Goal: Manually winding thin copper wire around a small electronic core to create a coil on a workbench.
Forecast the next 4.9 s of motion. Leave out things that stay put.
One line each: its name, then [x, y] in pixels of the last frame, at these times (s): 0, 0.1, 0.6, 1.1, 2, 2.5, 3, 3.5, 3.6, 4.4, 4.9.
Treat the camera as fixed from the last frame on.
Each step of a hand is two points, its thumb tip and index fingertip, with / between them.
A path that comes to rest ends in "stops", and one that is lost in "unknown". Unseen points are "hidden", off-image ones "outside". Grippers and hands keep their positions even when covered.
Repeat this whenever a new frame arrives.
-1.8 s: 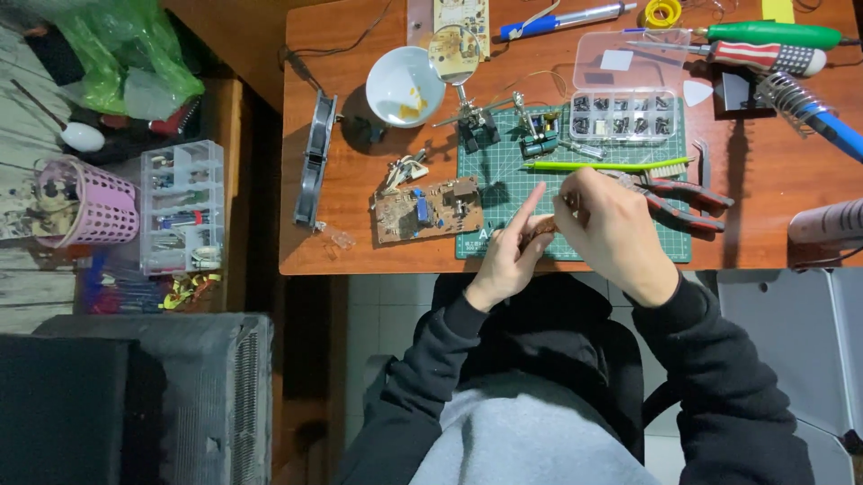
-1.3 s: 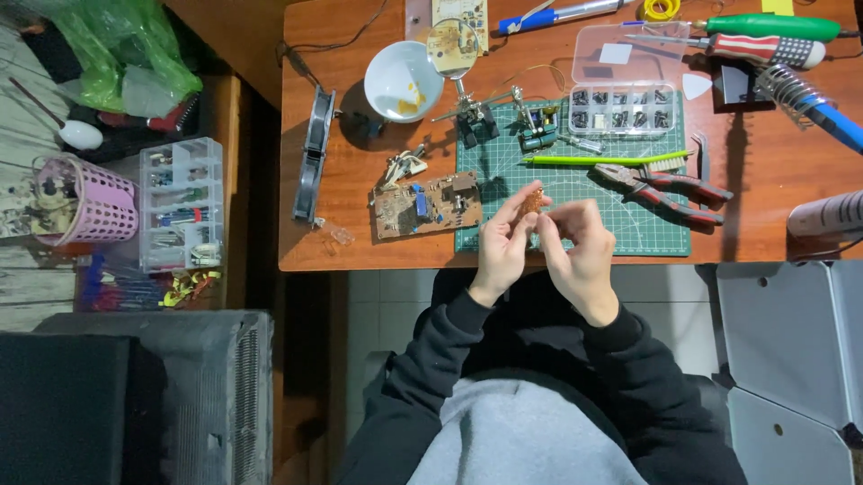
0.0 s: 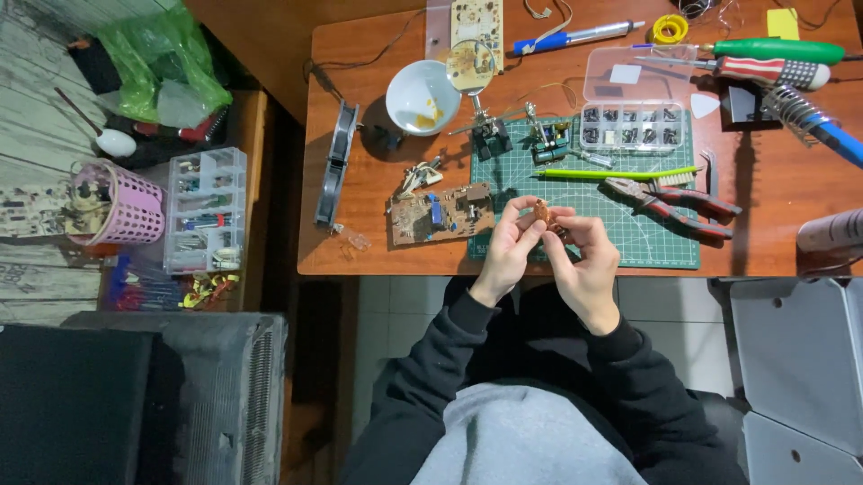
copper wire bundle: [541, 212] [540, 211] [543, 216] [533, 211] [533, 209] [532, 209] [556, 222] [556, 225] [556, 226] [555, 230] [563, 242]
small dark electronic core: [561, 232] [559, 230] [559, 233] [565, 233] [546, 264] [541, 263] hidden hidden hidden [589, 209] [578, 220]
left hand: [544, 220]/[543, 198] [542, 220]/[541, 198] [547, 225]/[552, 200] [524, 218]/[528, 202] [537, 216]/[536, 197] [539, 218]/[534, 199] [557, 237]/[559, 214] [560, 244]/[572, 217] [559, 244]/[573, 216] [542, 238]/[562, 221] [556, 252]/[569, 235]
right hand: [548, 230]/[560, 215] [553, 231]/[561, 218] [545, 232]/[563, 227] [559, 236]/[557, 227] [546, 259]/[558, 279] [537, 258]/[530, 251] [559, 235]/[559, 232] [568, 221]/[562, 225] [566, 218]/[559, 225] [584, 219]/[574, 208] [570, 215]/[564, 206]

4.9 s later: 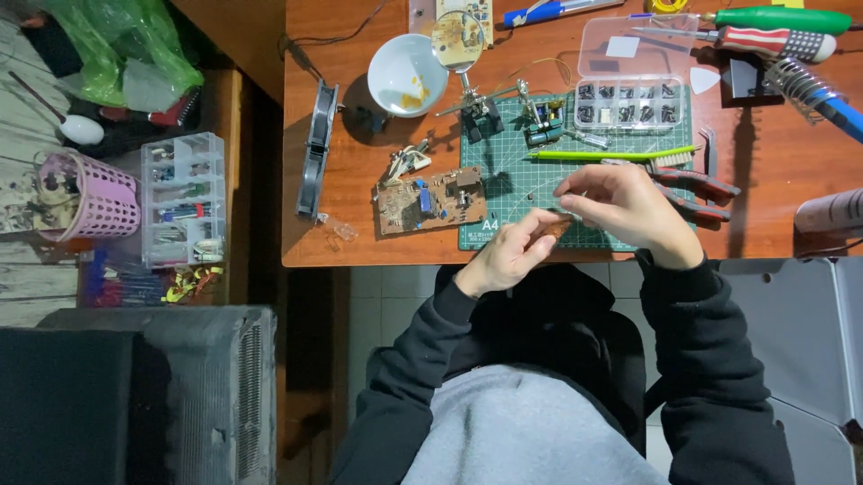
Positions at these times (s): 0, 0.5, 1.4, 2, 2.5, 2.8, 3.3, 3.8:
copper wire bundle: [556, 229] [549, 221] [537, 205] [530, 203] stops
small dark electronic core: [571, 206] [560, 218] hidden hidden hidden hidden [540, 252] [565, 242]
left hand: [548, 239]/[562, 221] [545, 239]/[557, 230] [539, 219]/[539, 188] [530, 214]/[537, 185] [517, 208]/[529, 182] [523, 207]/[534, 184] [533, 207]/[529, 183] [533, 210]/[534, 187]
right hand: [563, 201]/[556, 192] [554, 218]/[555, 214] [548, 222]/[550, 222] [547, 223]/[549, 234] [552, 229]/[542, 238] [545, 236]/[542, 237] [532, 249]/[537, 249] [564, 247]/[558, 240]

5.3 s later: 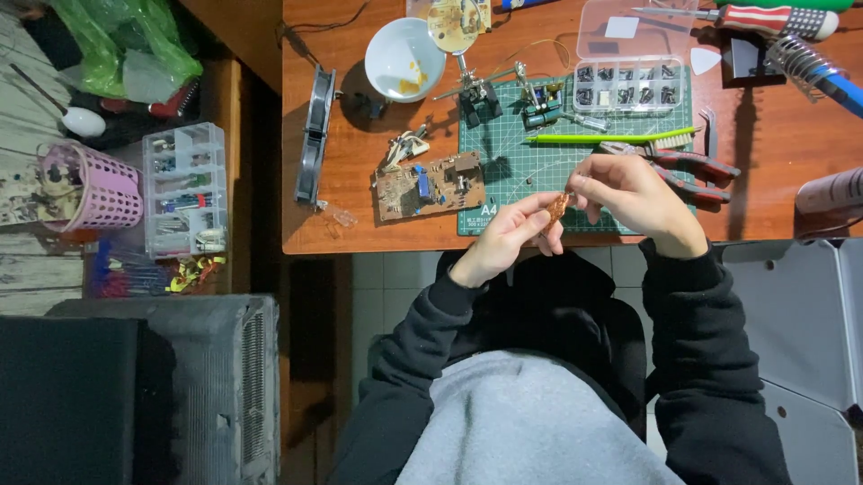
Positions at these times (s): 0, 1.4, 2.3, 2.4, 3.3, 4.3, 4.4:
copper wire bundle: [557, 207] [537, 193] [528, 186] [531, 186] [514, 182] stops
small dark electronic core: hidden [563, 214] [549, 216] [548, 217] hidden [524, 231] [532, 235]
left hand: [546, 212]/[568, 197] [532, 207]/[542, 179] [531, 200]/[530, 173] [533, 200]/[531, 173] [512, 188]/[512, 164] [520, 191]/[511, 172] [525, 192]/[516, 173]
right hand: [573, 181]/[567, 193] [536, 211]/[561, 226] [549, 212]/[542, 204] [549, 213]/[539, 209] [540, 211]/[540, 215] [520, 235]/[533, 236] [526, 236]/[540, 236]

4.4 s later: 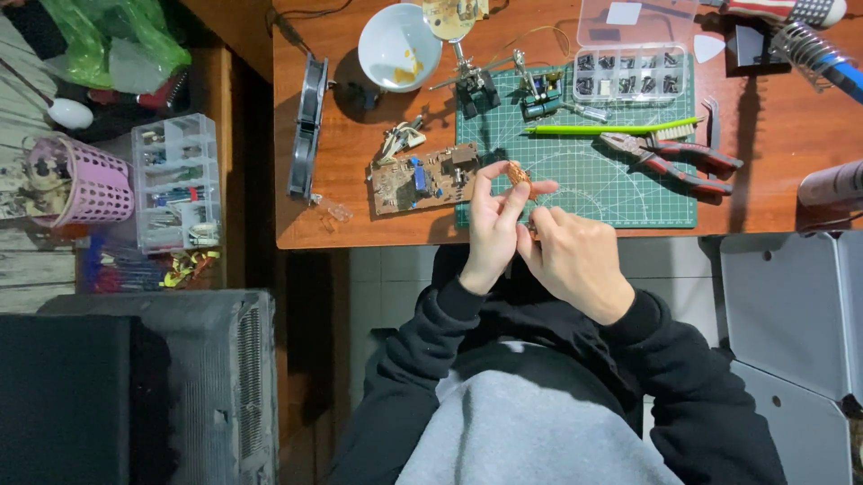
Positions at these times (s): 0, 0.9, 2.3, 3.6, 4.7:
copper wire bundle: [518, 174] [553, 204] [548, 215] [555, 210] [545, 204]
small dark electronic core: [531, 229] [564, 196] [570, 212] [594, 198] hidden
left hand: [525, 185]/[515, 165] [556, 213]/[567, 184] [541, 221]/[556, 195] [552, 222]/[564, 199] [539, 218]/[554, 192]
right hand: [526, 230]/[540, 230] [564, 206]/[577, 214] [559, 216]/[541, 199] [585, 209]/[574, 204] [575, 184]/[568, 203]

